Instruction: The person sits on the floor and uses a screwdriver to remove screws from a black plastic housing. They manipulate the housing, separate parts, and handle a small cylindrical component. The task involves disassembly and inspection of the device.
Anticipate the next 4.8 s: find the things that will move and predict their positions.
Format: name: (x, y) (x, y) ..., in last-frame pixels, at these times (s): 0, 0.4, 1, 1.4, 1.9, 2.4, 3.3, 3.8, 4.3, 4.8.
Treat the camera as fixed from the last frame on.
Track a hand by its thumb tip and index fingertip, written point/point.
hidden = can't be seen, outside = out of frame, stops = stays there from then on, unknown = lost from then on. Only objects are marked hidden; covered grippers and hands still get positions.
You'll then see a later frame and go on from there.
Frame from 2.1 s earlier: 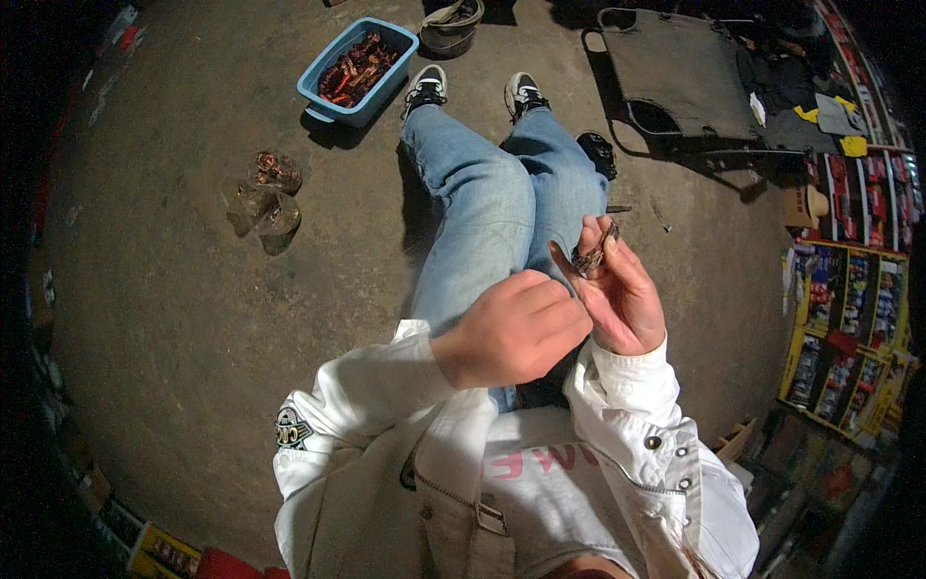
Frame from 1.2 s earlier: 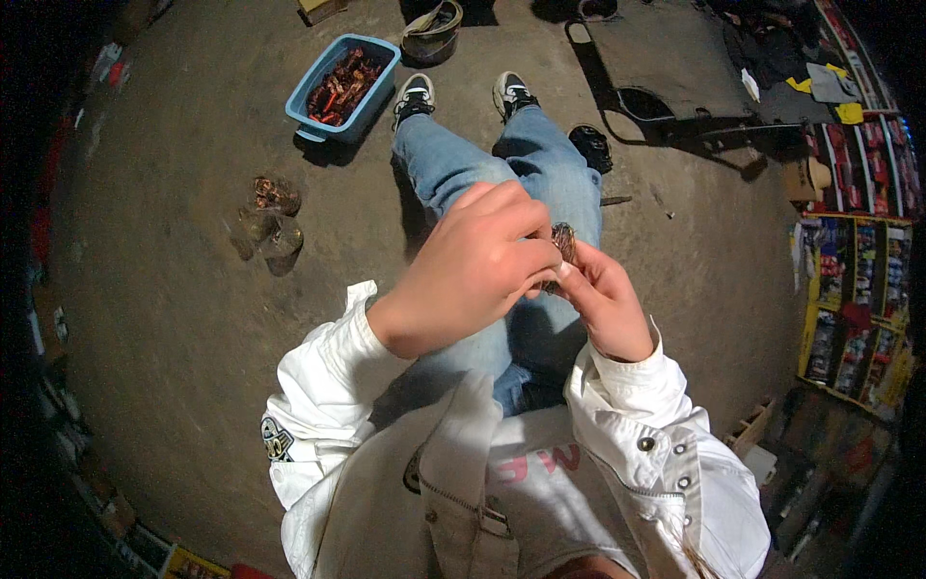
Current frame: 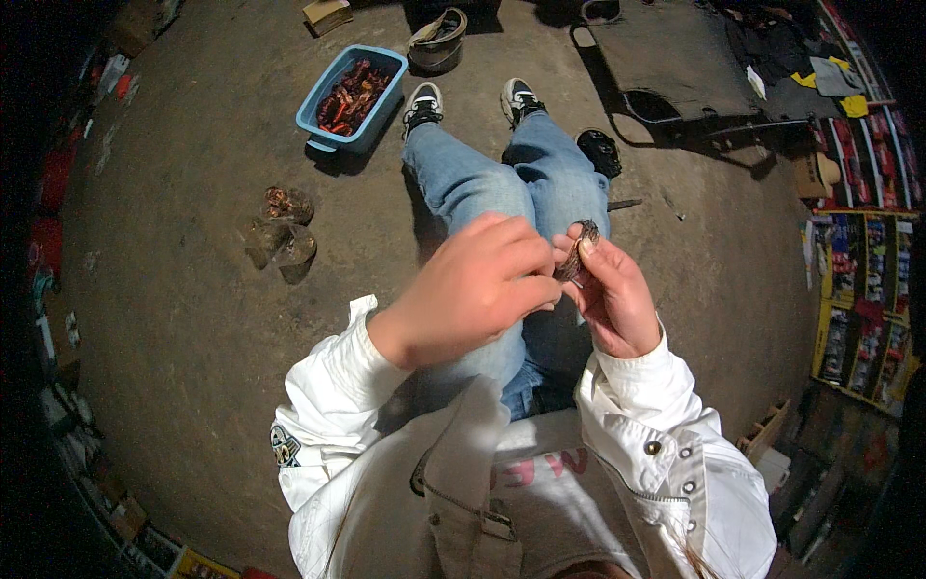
coil of copper wire: (577, 252) (568, 255) (567, 260) (608, 250) (630, 249) (608, 248) (611, 279) (587, 310) (569, 295) (583, 250)
left hand: (536, 307)/(543, 295) (548, 259)/(547, 249) (557, 262)/(549, 254) (563, 195)/(553, 194) (583, 292)/(582, 268) (591, 314)/(585, 287) (524, 279)/(524, 271) (541, 268)/(540, 255) (555, 248)/(543, 236) (571, 290)/(572, 278)
right hand: (592, 243)/(567, 234) (563, 268)/(534, 257) (558, 284)/(532, 265) (630, 255)/(616, 238) (655, 267)/(652, 234) (631, 261)/(621, 245) (645, 286)/(629, 270) (618, 319)/(606, 318) (579, 318)/(559, 310) (573, 280)/(555, 261)

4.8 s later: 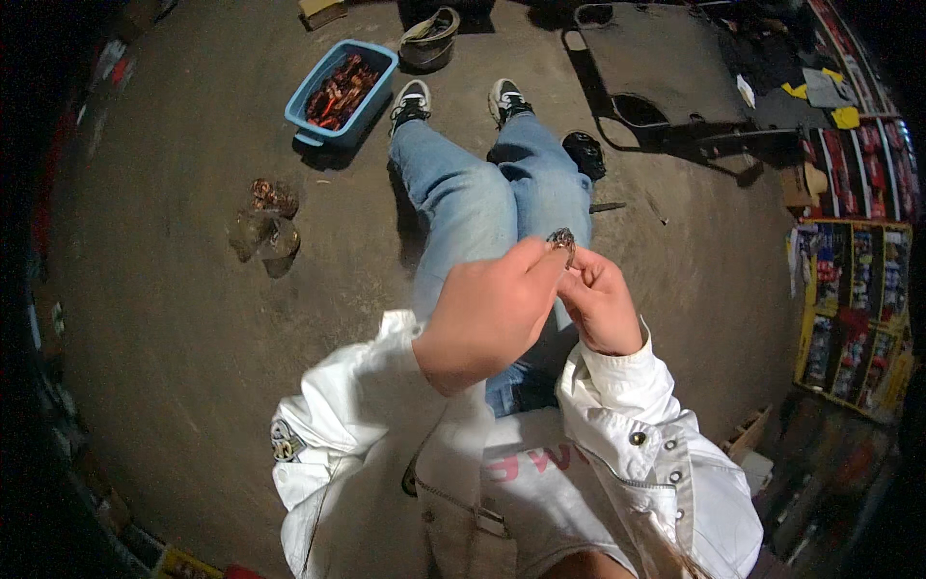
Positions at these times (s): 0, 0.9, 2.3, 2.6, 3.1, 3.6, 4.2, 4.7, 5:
coil of copper wire: (561, 246) (574, 245) (571, 289) (547, 295) (542, 277) (583, 241) stops
left hand: (547, 285)/(549, 273) (533, 283)/(548, 254) (515, 273)/(520, 266) (526, 261)/(528, 250) (533, 239)/(519, 231) (548, 305)/(554, 291) (522, 295)/(534, 294) (537, 299)/(549, 296) (539, 295)/(546, 296)
right hand: (551, 275)/(533, 257) (569, 252)/(546, 222) (600, 288)/(583, 286) (577, 295)/(558, 298) (536, 292)/(521, 282) (584, 237)/(565, 222) (597, 239)/(575, 219) (612, 233)/(577, 208) (598, 235)/(574, 209)

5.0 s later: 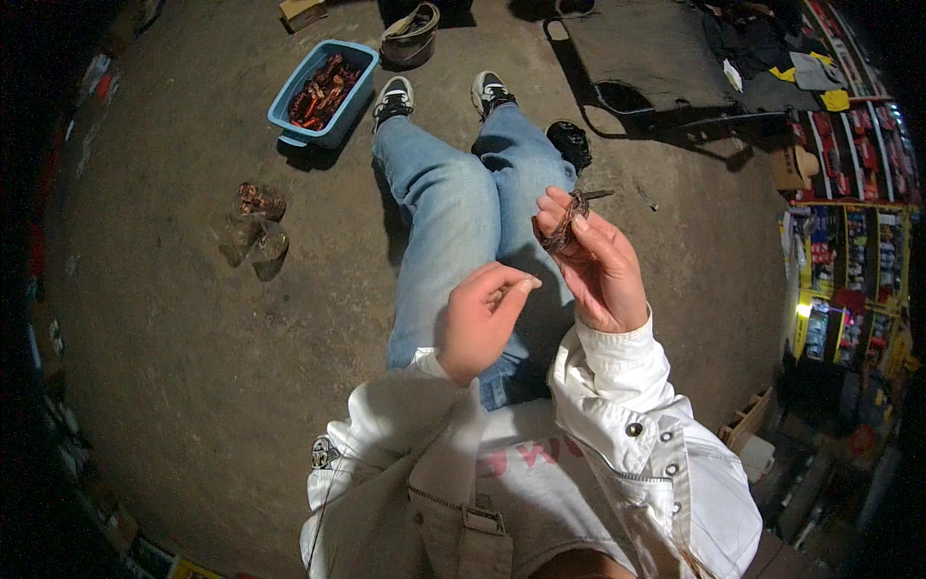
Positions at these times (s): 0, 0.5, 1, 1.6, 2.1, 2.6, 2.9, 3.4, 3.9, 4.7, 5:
coil of copper wire: (564, 223) (588, 233) (580, 288) (548, 268) (567, 224) (577, 231) (585, 280) (540, 331) (556, 244) (575, 222) (575, 223)
left hand: (524, 283)/(531, 284) (520, 286)/(530, 276) (519, 237)/(521, 224) (535, 252)/(518, 246) (533, 280)/(533, 275) (531, 284)/(535, 284) (506, 287)/(507, 283) (515, 291)/(515, 278) (538, 280)/(538, 270) (541, 276)/(546, 264) (537, 261)/(551, 258)
right hand: (581, 218)/(555, 194) (620, 235)/(584, 200) (609, 305)/(566, 280) (537, 284)/(521, 262) (575, 239)/(555, 195) (597, 230)/(565, 201) (610, 286)/(562, 272) (558, 350)/(522, 340) (558, 268)/(533, 239) (580, 223)/(560, 195) (571, 231)/(557, 196)

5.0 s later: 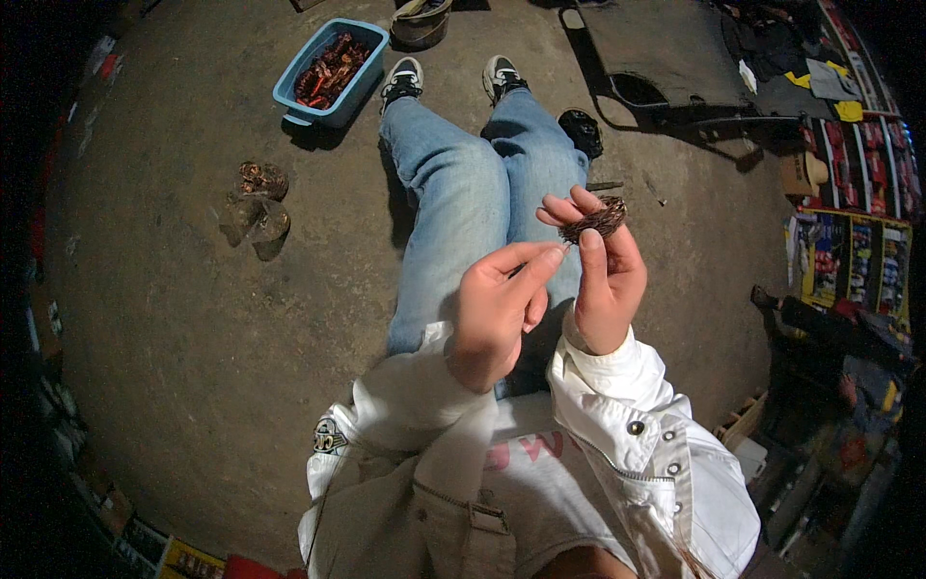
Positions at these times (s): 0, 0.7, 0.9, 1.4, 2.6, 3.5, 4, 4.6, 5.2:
coil of copper wire: (593, 221) (523, 300) (516, 319) (518, 314) (524, 254) (533, 221) (534, 220) (540, 221) (527, 202)
left hand: (553, 258)/(566, 255) (523, 357)/(532, 265) (533, 353)/(543, 295) (528, 342)/(528, 301) (527, 293)/(516, 234) (533, 259)/(523, 209) (532, 259)/(520, 209) (544, 253)/(524, 206) (541, 237)/(517, 182)
right hand: (590, 230)/(577, 192) (518, 324)/(508, 312) (521, 344)/(513, 331) (526, 347)/(513, 324) (530, 269)/(502, 263) (552, 243)/(528, 229) (554, 242)/(529, 231) (555, 235)/(539, 218) (549, 220)/(532, 199)

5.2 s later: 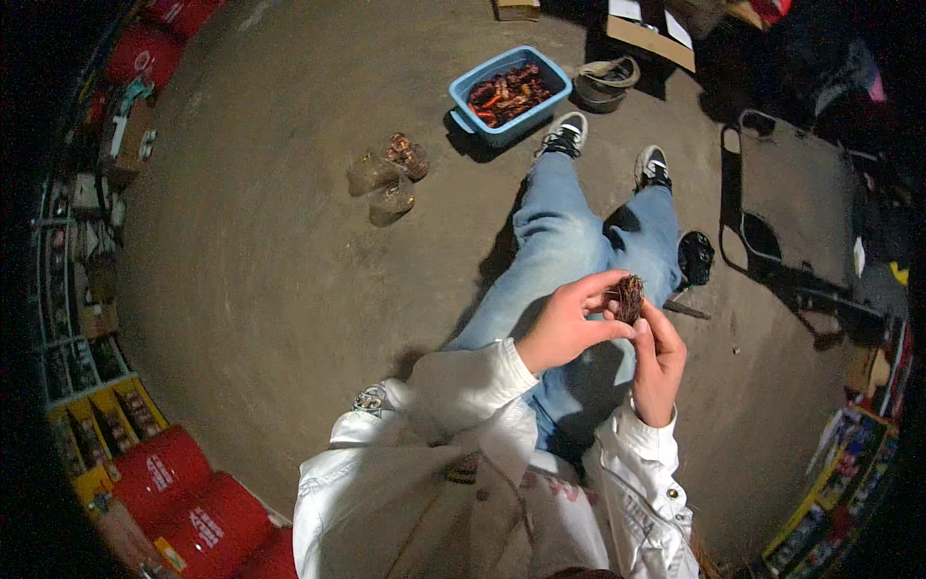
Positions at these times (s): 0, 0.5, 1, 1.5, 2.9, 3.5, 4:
coil of copper wire: (628, 298) (595, 292) (606, 299) (685, 320) (663, 331) hidden hidden
black plastic housing: (697, 256) (697, 256) (697, 256) (697, 256) (697, 256) (697, 255) (719, 276)
left hand: (626, 333)/(628, 277) (601, 330)/(607, 274) (607, 333)/(614, 278) (659, 334)/(684, 255) (525, 207)/(528, 201) (546, 217)/(550, 211) (568, 227)/(576, 220)
right hand: (638, 322)/(633, 297) (606, 318)/(601, 287) (620, 322)/(606, 292) (701, 333)/(690, 302) (665, 331)/(663, 331) (678, 272)/(701, 274) (708, 310)/(690, 288)

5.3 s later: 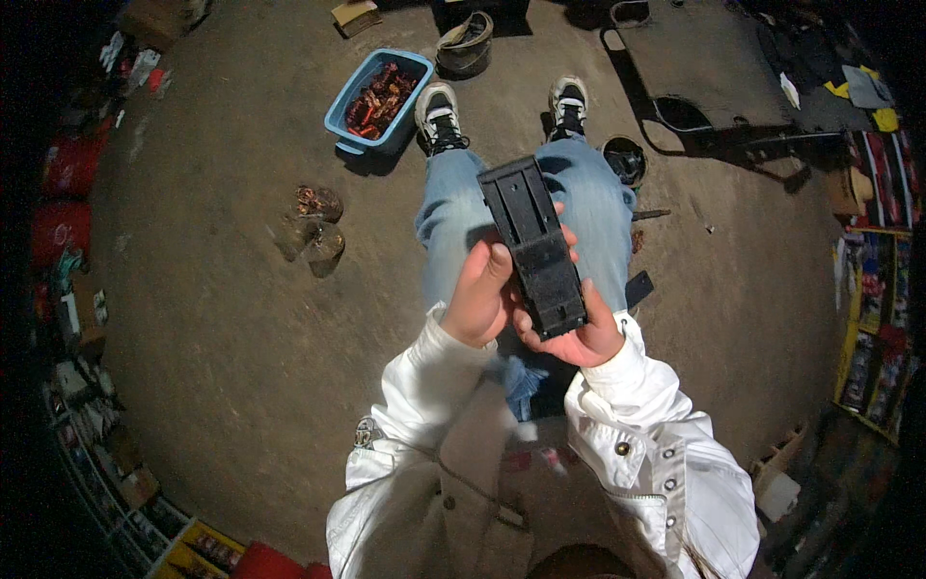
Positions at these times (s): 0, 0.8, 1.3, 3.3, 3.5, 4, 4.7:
black plastic housing: (532, 249) (527, 243) (520, 240) (509, 239) (431, 199) (402, 190) (382, 204)
left hand: (494, 242)/(552, 209) (485, 240)/(539, 212) (478, 230)/(535, 211) (510, 250)/(503, 217) (422, 206)/(448, 174) (401, 195)/(447, 146) (361, 216)/(403, 166)
right hand: (595, 277)/(528, 270) (568, 279)/(512, 280) (553, 277)/(506, 287) (531, 276)/(525, 248) (498, 294)/(499, 269) (508, 277)/(515, 274) (658, 196)/(655, 197)

